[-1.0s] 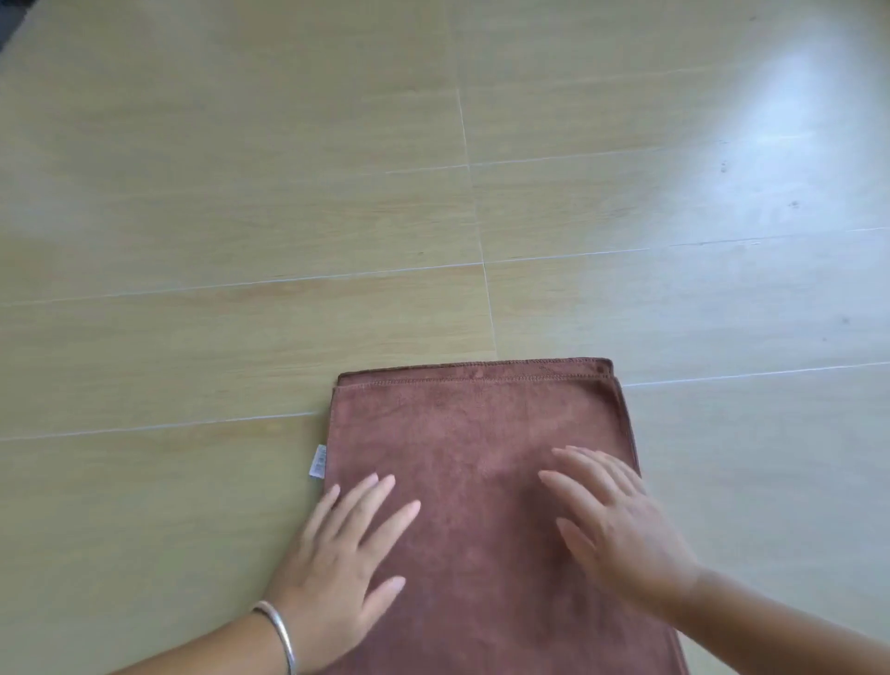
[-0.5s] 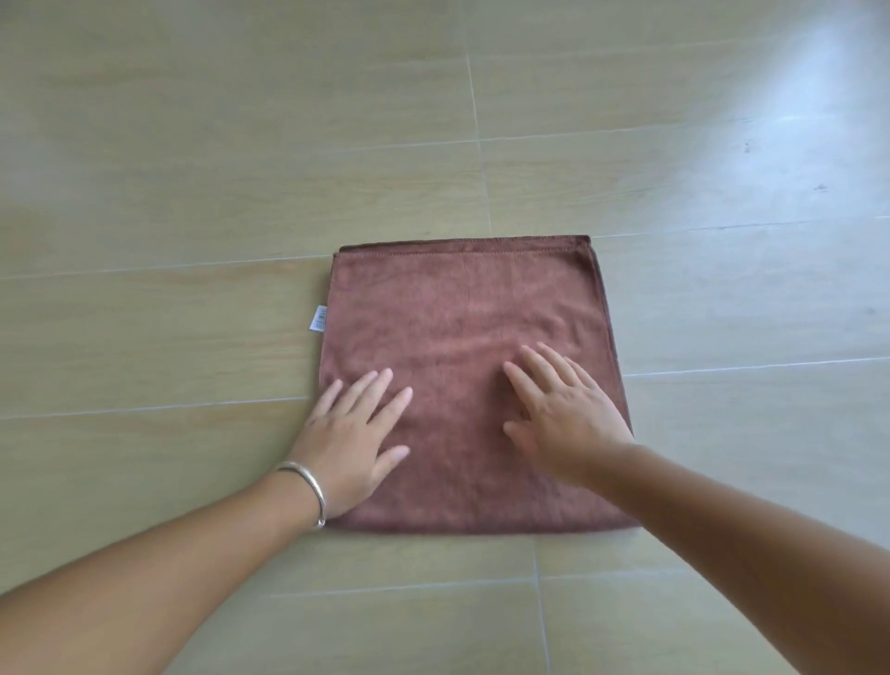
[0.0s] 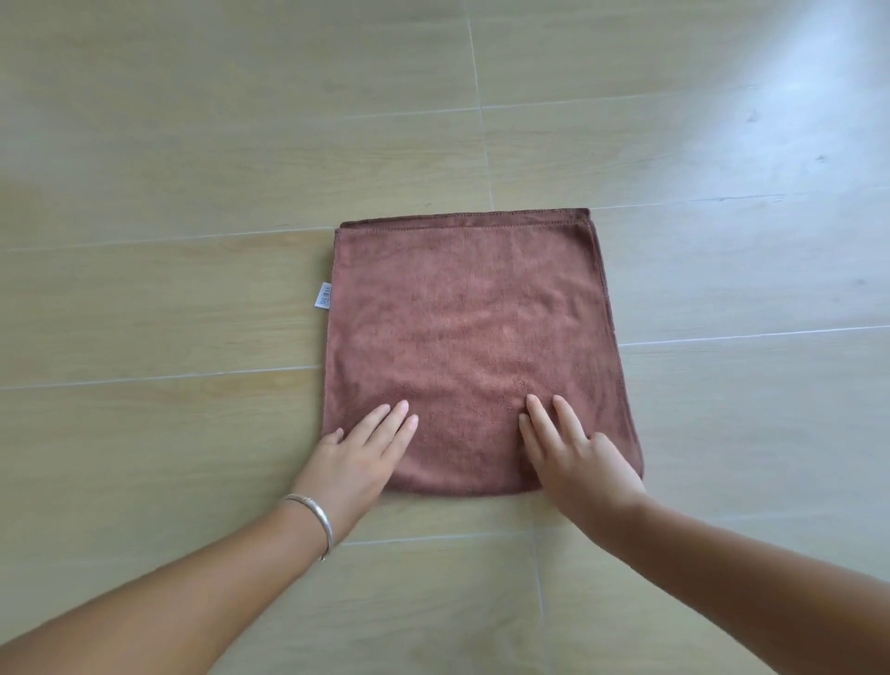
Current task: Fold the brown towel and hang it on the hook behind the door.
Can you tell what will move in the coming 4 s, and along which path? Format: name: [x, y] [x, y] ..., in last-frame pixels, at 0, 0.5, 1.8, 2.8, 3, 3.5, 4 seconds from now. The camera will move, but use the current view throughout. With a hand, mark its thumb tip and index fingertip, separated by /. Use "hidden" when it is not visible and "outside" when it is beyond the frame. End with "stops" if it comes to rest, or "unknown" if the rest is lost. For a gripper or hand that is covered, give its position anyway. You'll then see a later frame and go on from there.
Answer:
brown towel: [473, 348] [414, 630] hidden hidden hidden hidden hidden
left hand: [365, 454]/[403, 427] [57, 599]/[169, 523] unknown
right hand: [553, 451]/[520, 406] [771, 614]/[736, 589] unknown

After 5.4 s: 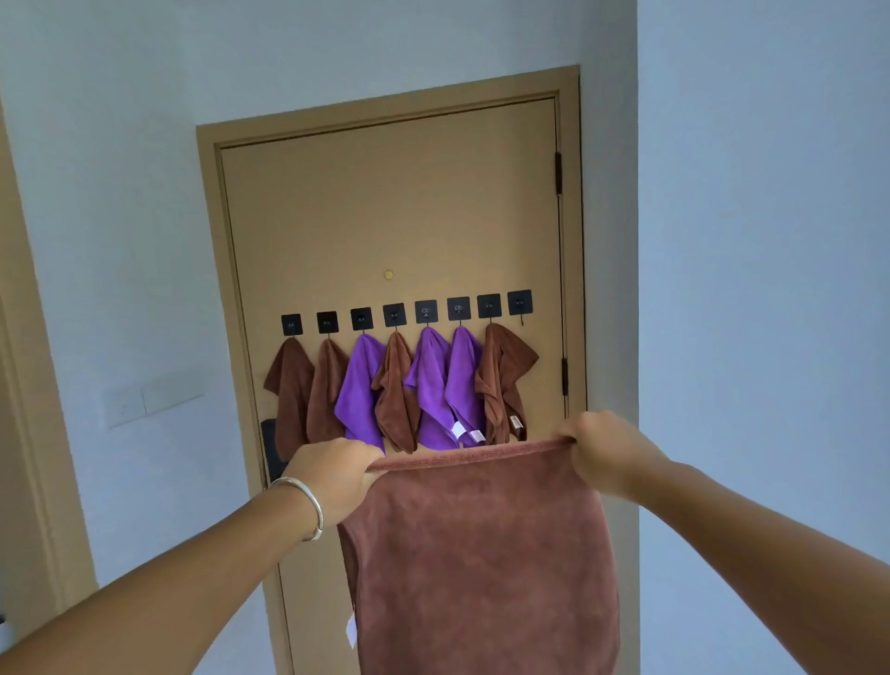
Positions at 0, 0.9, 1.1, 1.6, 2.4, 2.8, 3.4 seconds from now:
brown towel: [483, 568] [506, 401] [512, 389] [524, 373] [521, 380] [527, 391] [535, 390]
left hand: [390, 457]/[382, 469] [458, 349]/[465, 349] [469, 343]/[477, 338] [484, 330]/[506, 328] [512, 334]/[516, 335] [516, 356]/[517, 348] [481, 364]/[480, 358]
right hand: [587, 436]/[549, 454] [564, 339]/[547, 349] [567, 331]/[554, 341] [543, 320]/[539, 312] [543, 338]/[537, 335] [539, 344]/[536, 341] [512, 362]/[506, 350]

